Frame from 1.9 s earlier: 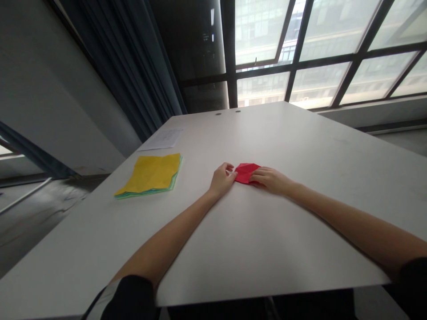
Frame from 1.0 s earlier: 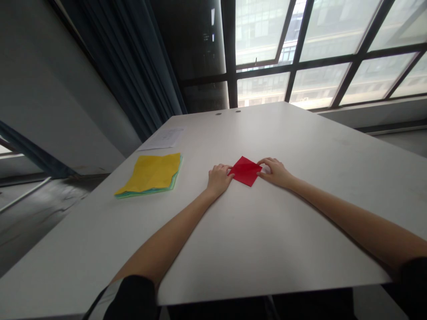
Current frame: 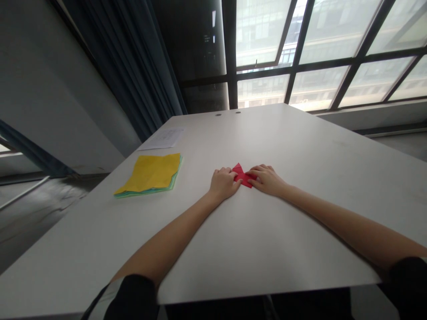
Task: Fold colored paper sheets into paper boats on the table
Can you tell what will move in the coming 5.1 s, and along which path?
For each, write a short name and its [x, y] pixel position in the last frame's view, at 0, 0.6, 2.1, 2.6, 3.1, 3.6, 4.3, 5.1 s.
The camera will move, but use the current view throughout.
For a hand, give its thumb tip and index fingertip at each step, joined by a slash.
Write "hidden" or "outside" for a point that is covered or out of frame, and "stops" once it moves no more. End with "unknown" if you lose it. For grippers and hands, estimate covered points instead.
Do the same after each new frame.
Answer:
left hand: [241, 180]/[237, 177] [233, 176]/[233, 172] [234, 180]/[241, 174] [238, 177]/[237, 177] [245, 176]/[245, 177] [245, 175]/[243, 174] [247, 175]/[244, 173] [248, 173]/[244, 169]
right hand: [249, 181]/[245, 175] [250, 181]/[246, 176] [257, 185]/[250, 190] [253, 188]/[249, 189] [250, 182]/[245, 181] [247, 181]/[242, 173] [247, 180]/[243, 174] [250, 177]/[244, 170]

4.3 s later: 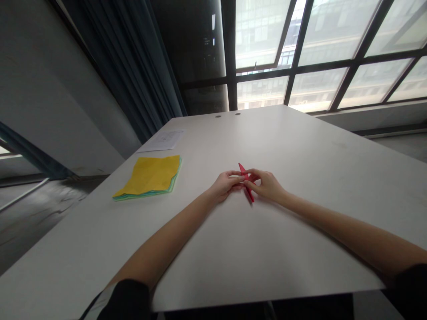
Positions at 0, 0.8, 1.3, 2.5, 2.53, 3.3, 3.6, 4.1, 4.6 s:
red folded paper: [248, 182] [248, 178] [246, 175] [244, 174] [244, 175] [251, 179] [246, 180] [246, 184] [246, 184]
left hand: [247, 177]/[244, 175] [248, 176]/[244, 172] [248, 179]/[243, 170] [242, 176]/[239, 169] [242, 177]/[239, 169] [241, 183]/[245, 169] [234, 179]/[243, 174] [240, 185]/[246, 184] [246, 191]/[247, 177]
right hand: [247, 183]/[243, 176] [250, 180]/[244, 172] [251, 181]/[244, 176] [250, 177]/[246, 177] [250, 178]/[246, 176] [258, 176]/[250, 170] [253, 178]/[246, 173] [252, 184]/[245, 182] [252, 189]/[245, 180]

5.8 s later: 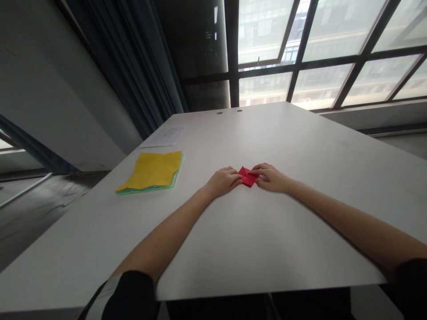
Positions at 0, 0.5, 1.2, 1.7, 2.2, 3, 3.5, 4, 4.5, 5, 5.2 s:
left hand: [242, 182]/[242, 180] [241, 178]/[245, 174] [239, 176]/[247, 173] [241, 180]/[250, 180] [232, 180]/[235, 182] [237, 171]/[238, 171] [239, 173]/[238, 172] [237, 177]/[240, 176] [242, 181]/[242, 177] [245, 182]/[248, 183] [244, 183]/[250, 183]
right hand: [258, 181]/[248, 174] [257, 174]/[250, 173] [258, 173]/[251, 171] [255, 175]/[252, 177] [258, 174]/[253, 175] [263, 176]/[250, 171] [256, 173]/[253, 171] [258, 178]/[253, 174] [257, 180]/[252, 176] [257, 180]/[253, 181] [258, 181]/[252, 182]

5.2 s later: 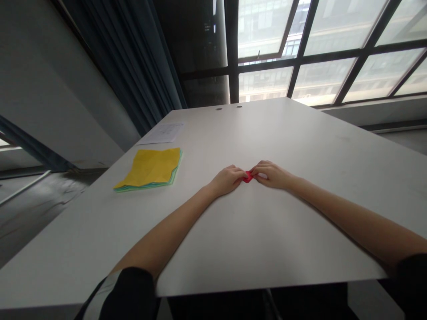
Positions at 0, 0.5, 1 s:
left hand: [242, 179]/[249, 180] [250, 179]/[243, 178] [249, 179]/[238, 171]

